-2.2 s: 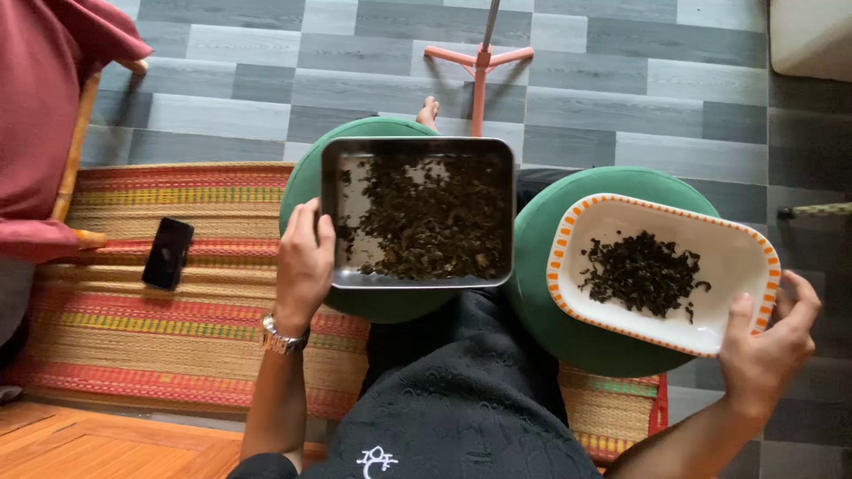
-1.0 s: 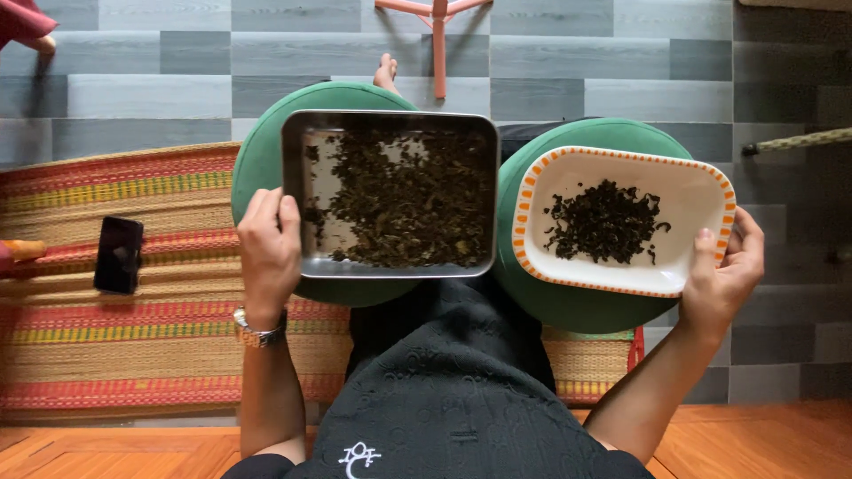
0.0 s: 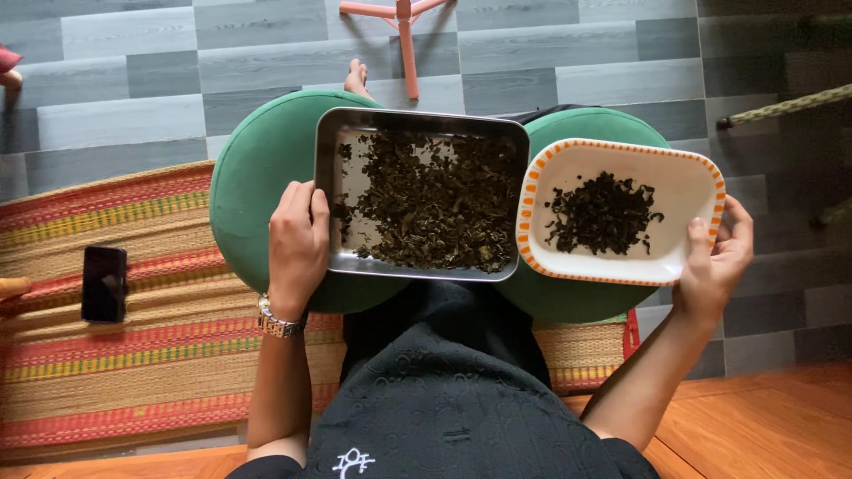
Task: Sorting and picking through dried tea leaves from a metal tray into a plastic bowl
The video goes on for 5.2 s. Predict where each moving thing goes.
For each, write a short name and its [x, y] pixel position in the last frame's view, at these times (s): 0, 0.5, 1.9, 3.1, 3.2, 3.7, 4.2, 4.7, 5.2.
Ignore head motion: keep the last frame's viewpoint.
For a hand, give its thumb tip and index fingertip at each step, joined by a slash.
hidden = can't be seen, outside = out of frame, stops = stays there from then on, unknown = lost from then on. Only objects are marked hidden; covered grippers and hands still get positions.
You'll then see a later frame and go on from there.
left hand: [317, 191]/[323, 211] [319, 196]/[323, 209] [427, 147]/[427, 156] [463, 195]/[456, 171] [457, 202]/[455, 174] [422, 191]/[448, 176] [434, 193]/[431, 183] [436, 193]/[445, 185] [437, 166]/[443, 156]
right hand: [697, 221]/[721, 198] [703, 216]/[723, 195] [715, 230]/[738, 204] [616, 224]/[623, 200] [608, 224]/[614, 200] [601, 227]/[603, 206] [588, 229]/[589, 208] [587, 230]/[589, 211] [575, 233]/[578, 214]

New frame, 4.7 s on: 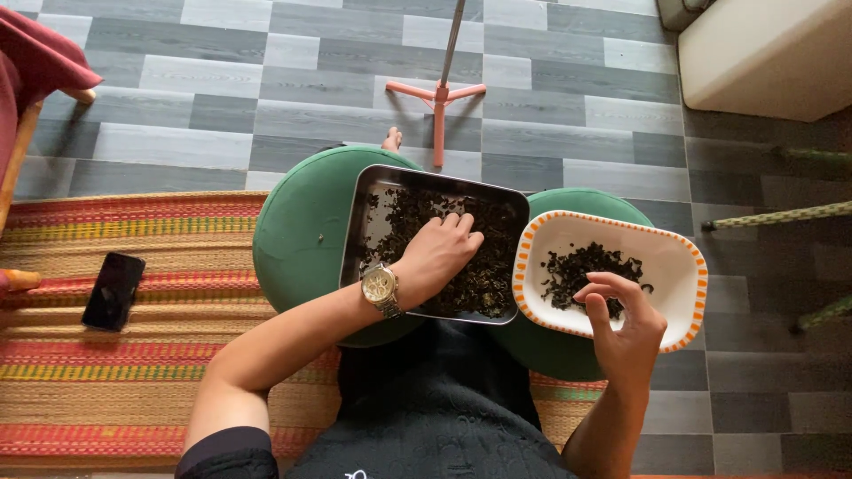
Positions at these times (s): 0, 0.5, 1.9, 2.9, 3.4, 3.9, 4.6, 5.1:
dried tea leaf: hidden hidden [458, 240] [463, 254] [462, 265] stops
left hand: [454, 247]/[463, 241] [463, 220]/[469, 213] [445, 245]/[457, 225] [462, 265]/[467, 251] [464, 272]/[455, 269] [464, 265]/[459, 268] [456, 264]/[451, 264] [455, 265]/[451, 266]
right hand: [589, 291]/[592, 275] [578, 291]/[582, 276] [464, 276]/[467, 258] [465, 260]/[470, 266] [468, 268]/[470, 271] [466, 266]/[466, 259] stops

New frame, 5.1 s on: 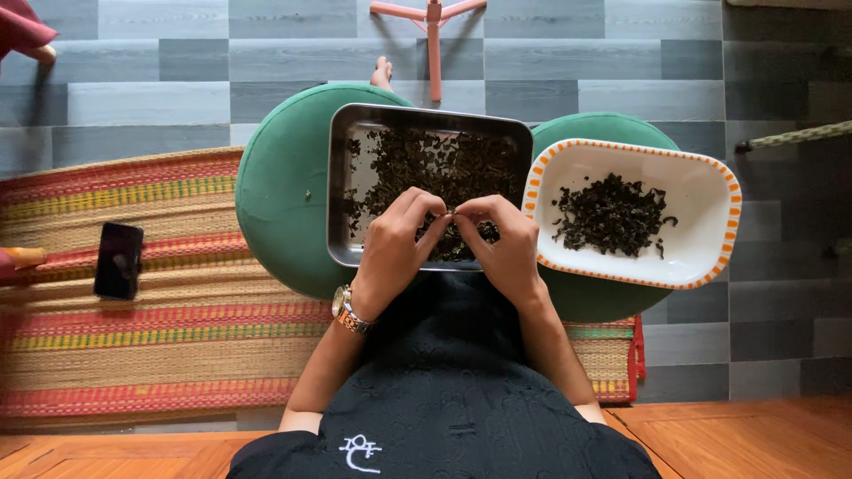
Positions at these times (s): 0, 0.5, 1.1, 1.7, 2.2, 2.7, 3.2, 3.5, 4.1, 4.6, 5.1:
left hand: [449, 213]/[444, 215] [447, 215]/[441, 218] [441, 216]/[435, 222] [447, 214]/[437, 214] [447, 213]/[435, 207] [450, 215]/[435, 207] [450, 215]/[435, 208] [448, 215]/[434, 208] [446, 220]/[430, 198] [440, 222]/[425, 195] [443, 217]/[430, 187]
right hand: [457, 213]/[457, 211] [455, 215]/[457, 215] [539, 220]/[543, 216] [501, 211]/[506, 195] [492, 198]/[486, 177] [482, 198]/[479, 184] [481, 201]/[477, 190] [495, 200]/[489, 191] [579, 205]/[577, 199] [464, 200]/[446, 180] [452, 194]/[446, 180]

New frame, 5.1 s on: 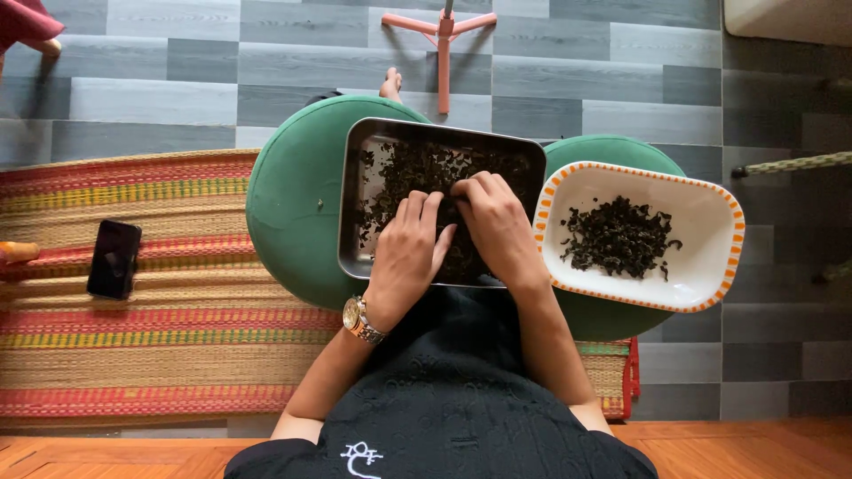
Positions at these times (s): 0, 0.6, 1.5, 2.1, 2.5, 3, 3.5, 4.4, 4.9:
rectangular metal tray: [441, 204] [441, 204] [441, 204] [441, 204] [441, 204] [441, 204] [441, 204] [384, 201] [342, 202]
white bowl with orange-striped rim: [638, 237] [638, 237] [638, 237] [638, 237] [638, 237] [638, 237] [638, 237] [627, 260] [624, 266]
left hand: [452, 227]/[441, 196] [448, 223]/[441, 201] [457, 222]/[452, 222] [452, 222]/[447, 218] [447, 222]/[449, 214] [447, 220]/[443, 214] [417, 214]/[412, 208] [286, 199]/[283, 184] [245, 216]/[252, 222]
right hand: [461, 204]/[456, 191] [447, 205]/[441, 195] [467, 223]/[457, 216] [471, 213]/[475, 211] [516, 210]/[521, 210] [640, 243]/[647, 246] [645, 253]/[649, 256] [702, 271]/[702, 266] [697, 278]/[695, 270]

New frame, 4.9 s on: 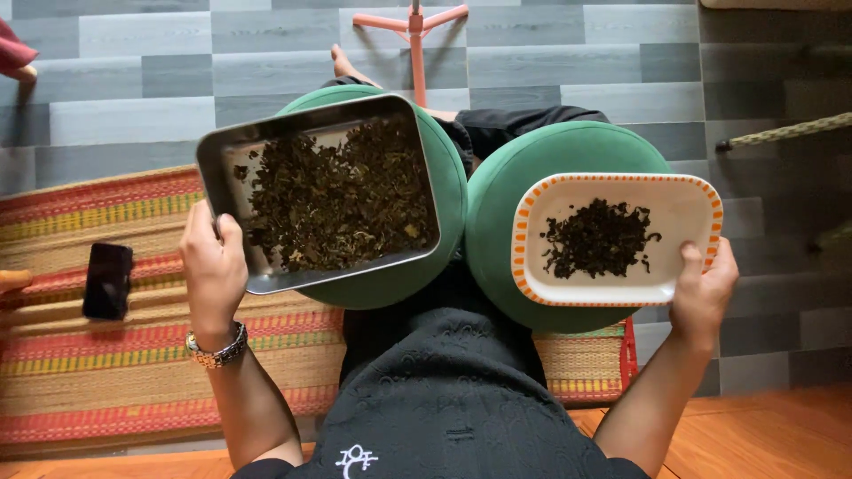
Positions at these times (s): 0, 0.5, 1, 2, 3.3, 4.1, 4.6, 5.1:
rectangular metal tray: [321, 194] [354, 188] [365, 171] stops
white bowl with orange-striped rim: [616, 239] [604, 211] [591, 191] stops
left hand: [222, 216]/[231, 222] [255, 189]/[261, 206] [266, 172]/[277, 181] [392, 207]/[380, 185] [400, 181]/[397, 167] [403, 183]/[404, 175] [399, 191]/[402, 190] [428, 202]/[436, 162]
right hand: [690, 246]/[689, 238] [671, 226]/[668, 217] [679, 200]/[685, 178] [568, 231]/[569, 222] [401, 191]/[403, 171] [409, 184]/[412, 177] [398, 195]/[394, 185] [434, 173]/[437, 170]

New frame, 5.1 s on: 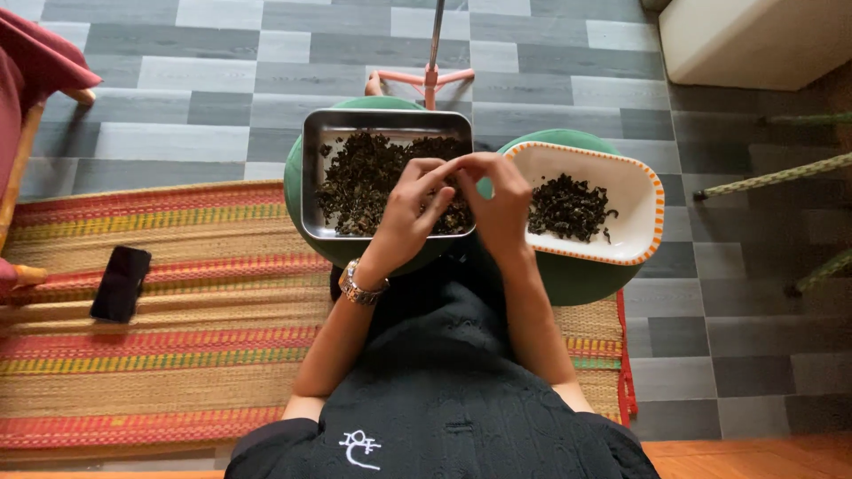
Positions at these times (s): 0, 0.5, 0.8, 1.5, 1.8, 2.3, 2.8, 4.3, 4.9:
left hand: [450, 188]/[458, 157] [458, 211]/[454, 202] [460, 230]/[459, 212] [450, 212]/[454, 202] [443, 206]/[451, 200] [424, 174]/[427, 163] [431, 170]/[429, 155] [431, 164]/[434, 152] [440, 175]/[435, 165]
right hand: [455, 167]/[459, 163] [556, 162]/[561, 161] [604, 164]/[612, 160] [501, 160]/[508, 147] [474, 153]/[478, 143] [449, 169]/[448, 155] [427, 169]/[430, 161] [437, 158]/[438, 156] [435, 164]/[437, 163]

